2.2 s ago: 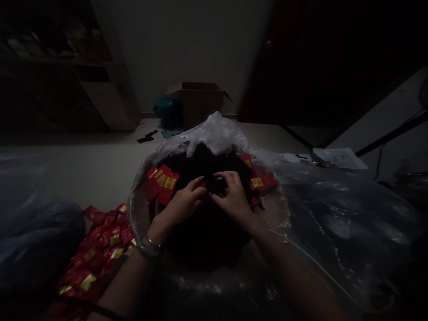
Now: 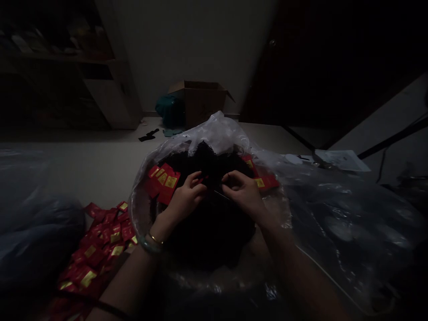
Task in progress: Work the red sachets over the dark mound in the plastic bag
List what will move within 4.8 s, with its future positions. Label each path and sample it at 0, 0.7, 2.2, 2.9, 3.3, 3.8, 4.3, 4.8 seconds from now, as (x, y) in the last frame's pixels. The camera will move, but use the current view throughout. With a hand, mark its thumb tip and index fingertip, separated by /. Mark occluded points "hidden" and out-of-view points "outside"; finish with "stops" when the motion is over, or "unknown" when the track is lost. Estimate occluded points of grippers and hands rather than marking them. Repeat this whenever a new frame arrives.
red sachet with gold label: (200, 185) (203, 188) (205, 188) (212, 193) (210, 196) (212, 199) (215, 189) (214, 190)
left hand: (201, 195)/(205, 193) (202, 196)/(204, 178) (209, 202)/(208, 172) (210, 204)/(217, 189) (209, 194)/(213, 194) (216, 201)/(215, 189) (221, 208)/(211, 179) (213, 203)/(221, 195)
right hand: (221, 186)/(219, 184) (210, 192)/(205, 186) (218, 190)/(210, 191) (219, 189)/(212, 185) (216, 194)/(208, 181) (219, 181)/(222, 186) (220, 179)/(225, 188) (220, 180)/(216, 174)

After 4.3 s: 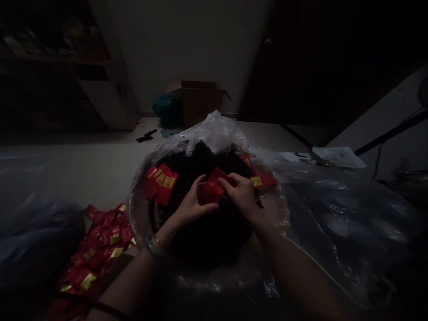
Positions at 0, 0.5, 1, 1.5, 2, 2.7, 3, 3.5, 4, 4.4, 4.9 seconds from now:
red sachet with gold label: (212, 188) (211, 189) (203, 193) (205, 190) (193, 185) (194, 186) (200, 190) (202, 192) (204, 193) (206, 197) (203, 205)
left hand: (218, 208)/(209, 178) (210, 202)/(218, 195) (215, 205)/(208, 191) (206, 196)/(206, 183) (198, 191)/(196, 175) (200, 192)/(197, 177) (204, 198)/(204, 183) (206, 199)/(204, 183) (208, 201)/(205, 181) (214, 207)/(207, 191) (207, 194)/(202, 194)
right hand: (217, 179)/(222, 187) (217, 180)/(213, 174) (209, 191)/(210, 193) (206, 189)/(208, 196) (220, 231)/(203, 213) (214, 209)/(206, 204) (223, 185)/(220, 177) (213, 188)/(209, 179) (212, 188)/(205, 181) (213, 190)/(208, 190) (211, 192)/(209, 189)

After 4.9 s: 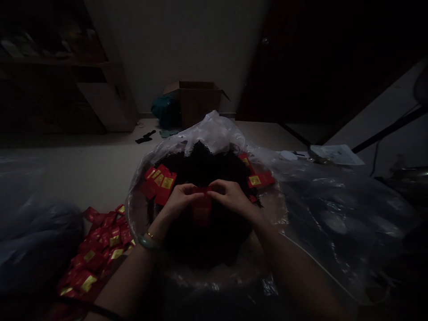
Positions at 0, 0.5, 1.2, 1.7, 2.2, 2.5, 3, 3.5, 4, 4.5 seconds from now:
red sachet with gold label: (202, 204) (201, 198) (205, 198) (205, 202) (196, 196) (197, 196) (205, 203) stops
black corded handheld heat sealer: hidden hidden hidden hidden (221, 191) (220, 186) (213, 189) (210, 189) stops
left hand: (205, 194)/(201, 193) (208, 209)/(208, 199) (213, 209)/(212, 204) (208, 189)/(209, 192) (208, 191)/(204, 188) (209, 192)/(205, 188) (217, 207)/(214, 202) stops
right hand: (209, 191)/(208, 188) (209, 194)/(204, 194) (209, 196)/(206, 195) (210, 187)/(211, 190) (227, 202)/(225, 190) (223, 197)/(222, 186) (214, 198)/(207, 190) stops

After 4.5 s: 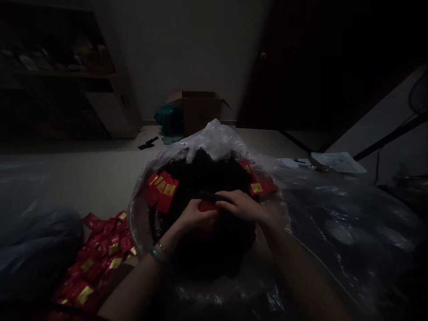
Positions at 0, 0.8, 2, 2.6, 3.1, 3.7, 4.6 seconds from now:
red sachet with gold label: (207, 213) (205, 214) (169, 196) hidden hidden hidden hidden
red sachet with gold label: (168, 195) (168, 195) hidden (170, 188) (205, 202) stops
black corded handheld heat sealer: (211, 196) (211, 196) (223, 186) (223, 191) (229, 191) hidden hidden
left hand: (220, 213)/(216, 208) (217, 210)/(214, 208) (161, 176)/(171, 181) (167, 199)/(169, 193) (205, 204)/(208, 203) (204, 200)/(209, 187) (201, 196)/(198, 179)
right hand: (216, 203)/(210, 199) (216, 204)/(212, 201) (221, 192)/(221, 189) (221, 197)/(222, 192) (231, 188)/(229, 186) (214, 191)/(210, 184) (213, 189)/(211, 186)

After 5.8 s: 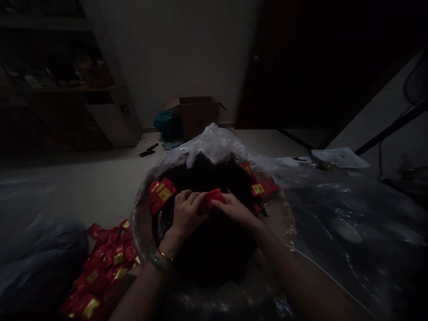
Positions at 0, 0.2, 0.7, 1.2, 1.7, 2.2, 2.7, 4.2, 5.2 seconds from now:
red sachet with gold label: (211, 199) (210, 200) (212, 203) (210, 203) (196, 197) (185, 191) (189, 192) (198, 199) (196, 197)
left hand: (206, 208)/(206, 194) (206, 207)/(206, 193) (208, 208)/(210, 193) (204, 209)/(208, 195) (198, 202)/(195, 188) (190, 194)/(182, 183) (194, 197)/(186, 185) (201, 205)/(199, 191) (201, 202)/(196, 193)
right hand: (209, 202)/(206, 203) (211, 200)/(205, 202) (213, 192)/(202, 205) unknown

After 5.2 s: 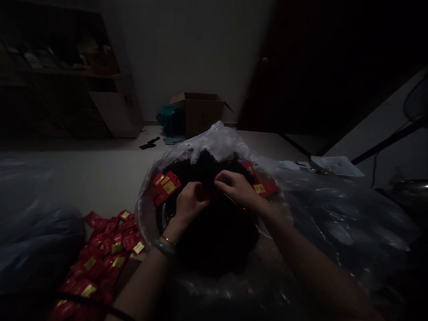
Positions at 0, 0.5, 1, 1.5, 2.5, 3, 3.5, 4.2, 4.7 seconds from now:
red sachet with gold label: (201, 192) (200, 192) (201, 193) (201, 189) (206, 193) (212, 190) (209, 197) (209, 205) (204, 200)
left hand: (206, 196)/(202, 187) (204, 196)/(201, 187) (204, 197)/(202, 187) (206, 195)/(200, 181) (213, 206)/(209, 199) (214, 211)/(207, 209) (218, 209)/(217, 202) (212, 196)/(212, 191) (217, 199)/(214, 194)
right hand: (214, 190)/(210, 189) (221, 220)/(211, 212) (210, 188)/(203, 179) (206, 191)/(200, 185) (210, 192)/(207, 193) (218, 175)/(213, 178) (211, 192)/(209, 193) (216, 192)/(216, 194) (230, 197)/(232, 189)

